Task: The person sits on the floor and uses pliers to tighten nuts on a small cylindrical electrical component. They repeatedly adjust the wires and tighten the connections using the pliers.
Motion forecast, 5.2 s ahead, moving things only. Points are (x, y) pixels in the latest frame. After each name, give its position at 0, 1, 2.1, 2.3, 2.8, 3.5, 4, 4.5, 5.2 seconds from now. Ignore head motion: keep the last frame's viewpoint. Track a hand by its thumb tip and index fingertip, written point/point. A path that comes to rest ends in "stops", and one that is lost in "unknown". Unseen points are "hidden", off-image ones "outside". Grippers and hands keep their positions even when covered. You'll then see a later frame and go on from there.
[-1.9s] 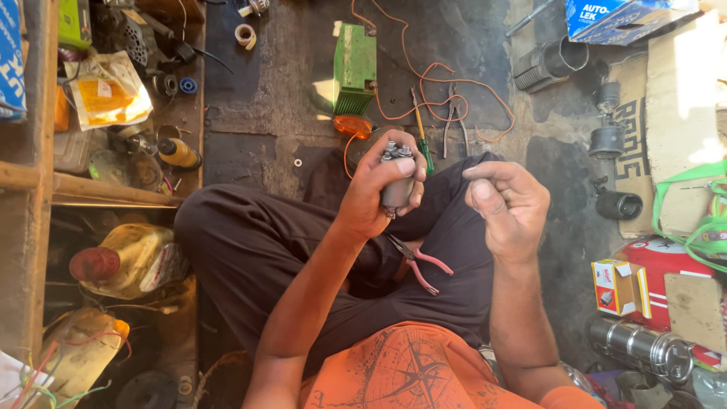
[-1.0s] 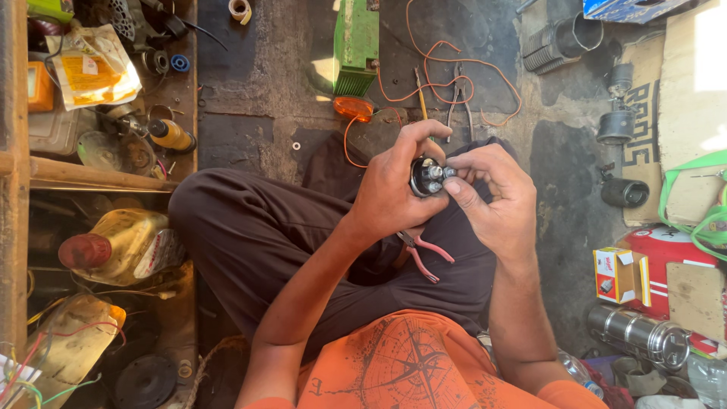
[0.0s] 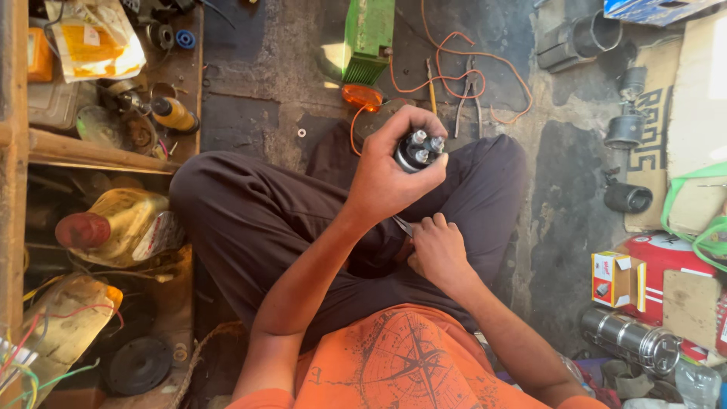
cylindrical metal starter solenoid: (417, 151) (442, 186) (448, 186) (446, 185) (432, 212) (437, 177) (440, 178) (436, 176) (432, 160)
pink-handled long-nose pliers: (408, 229) (519, 189) (495, 201) (500, 207) (491, 226) (490, 198) (487, 199) (485, 199) (491, 180)
left hand: (444, 159)/(435, 136) (459, 190)/(454, 165) (468, 181)/(456, 164) (471, 191)/(455, 159) (434, 248)/(468, 202) (462, 177)/(452, 154) (456, 174)/(448, 151) (457, 173)/(445, 148) (453, 198)/(449, 147)
right hand: (416, 250)/(422, 239) (523, 208)/(519, 191) (500, 228)/(493, 210) (500, 226)/(498, 210) (494, 232)/(496, 216) (493, 229)/(485, 208) (490, 232)/(481, 208) (483, 221)/(476, 209) (491, 200)/(488, 193)

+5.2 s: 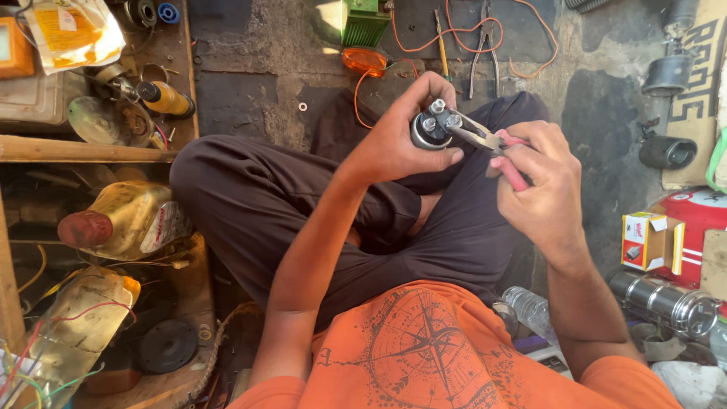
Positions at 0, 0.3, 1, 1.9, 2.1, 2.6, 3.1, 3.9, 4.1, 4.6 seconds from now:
cylindrical metal starter solenoid: (433, 127) (438, 109) (448, 136) (444, 124) (438, 130) (450, 116) (446, 124) (450, 141) (454, 129) (449, 125)
pink-handled long-nose pliers: (500, 148) (513, 131) (524, 139) (533, 136) (524, 137) (536, 136) stops
left hand: (458, 169)/(452, 112) (468, 132)/(449, 83) (447, 133)/(463, 116) (447, 137)/(465, 113) (429, 107)/(463, 110) (462, 137)/(468, 102) (459, 149)/(459, 106) (439, 114)/(466, 152) (461, 159)/(471, 120) (435, 99)/(472, 116)
right hand: (501, 168)/(497, 161) (517, 153)/(511, 155) (527, 152)/(529, 148) (536, 150)/(536, 148) (532, 155)/(532, 150) (538, 152)/(539, 148) (540, 153)/(538, 147) (540, 151)/(540, 146) (546, 149)/(546, 141) (539, 151)/(539, 147)

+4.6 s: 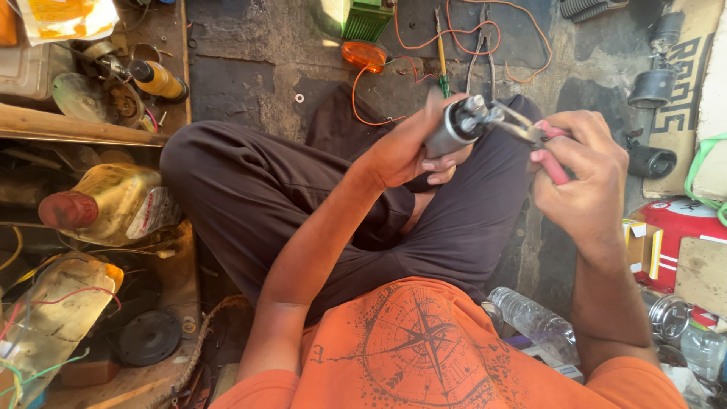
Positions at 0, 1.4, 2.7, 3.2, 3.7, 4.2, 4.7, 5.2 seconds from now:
cylindrical metal starter solenoid: (456, 126) (459, 141) (468, 138) (458, 138) (468, 131) (462, 152) (469, 153) (454, 182)
pink-handled long-nose pliers: (538, 140) (539, 147) (548, 153) (537, 156) (545, 154) (537, 154) (546, 155) (546, 161)
left hand: (443, 99)/(478, 118) (456, 101)/(469, 155) (455, 124)/(483, 126) (446, 95)/(481, 139) (460, 130)/(482, 124) (457, 119)/(485, 161) (465, 111)/(478, 163) (470, 138)/(465, 200)
right hand: (542, 156)/(543, 152) (540, 164)/(545, 161) (552, 167)/(555, 162) (542, 174)/(541, 167) (546, 169)/(547, 167) (542, 172)/(541, 167) (545, 169)/(549, 166) (549, 167)/(555, 165)

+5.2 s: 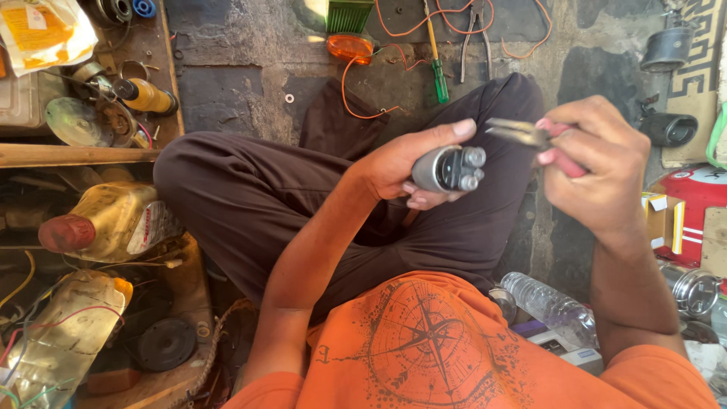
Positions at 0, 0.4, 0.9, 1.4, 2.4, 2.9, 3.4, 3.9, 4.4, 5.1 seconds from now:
cylindrical metal starter solenoid: (446, 169) (454, 101) (441, 112) (441, 118) (428, 116) (572, 321) (581, 240) (415, 14) (400, 30) (394, 30)
pink-handled long-nose pliers: (543, 140) (556, 130) (526, 138) (522, 140) (531, 143) hidden hidden hidden hidden (408, 44)
left hand: (460, 122)/(460, 187) (450, 113)/(477, 80) (474, 132)/(455, 82) (461, 122)/(454, 83) (461, 128)/(453, 90) (595, 332)/(597, 300) (627, 270)/(606, 193) (431, 32)/(429, 7) (414, 46)/(406, 12) (410, 43)/(396, 15)
right hand: (547, 146)/(552, 145) (563, 167)/(545, 141) (542, 175)/(530, 155) (531, 172)/(520, 154) (530, 173)/(521, 156) (415, 202)/(410, 199) (395, 168)/(392, 166) (413, 59)/(424, 54) (415, 42)/outside (413, 39)/(429, 6)

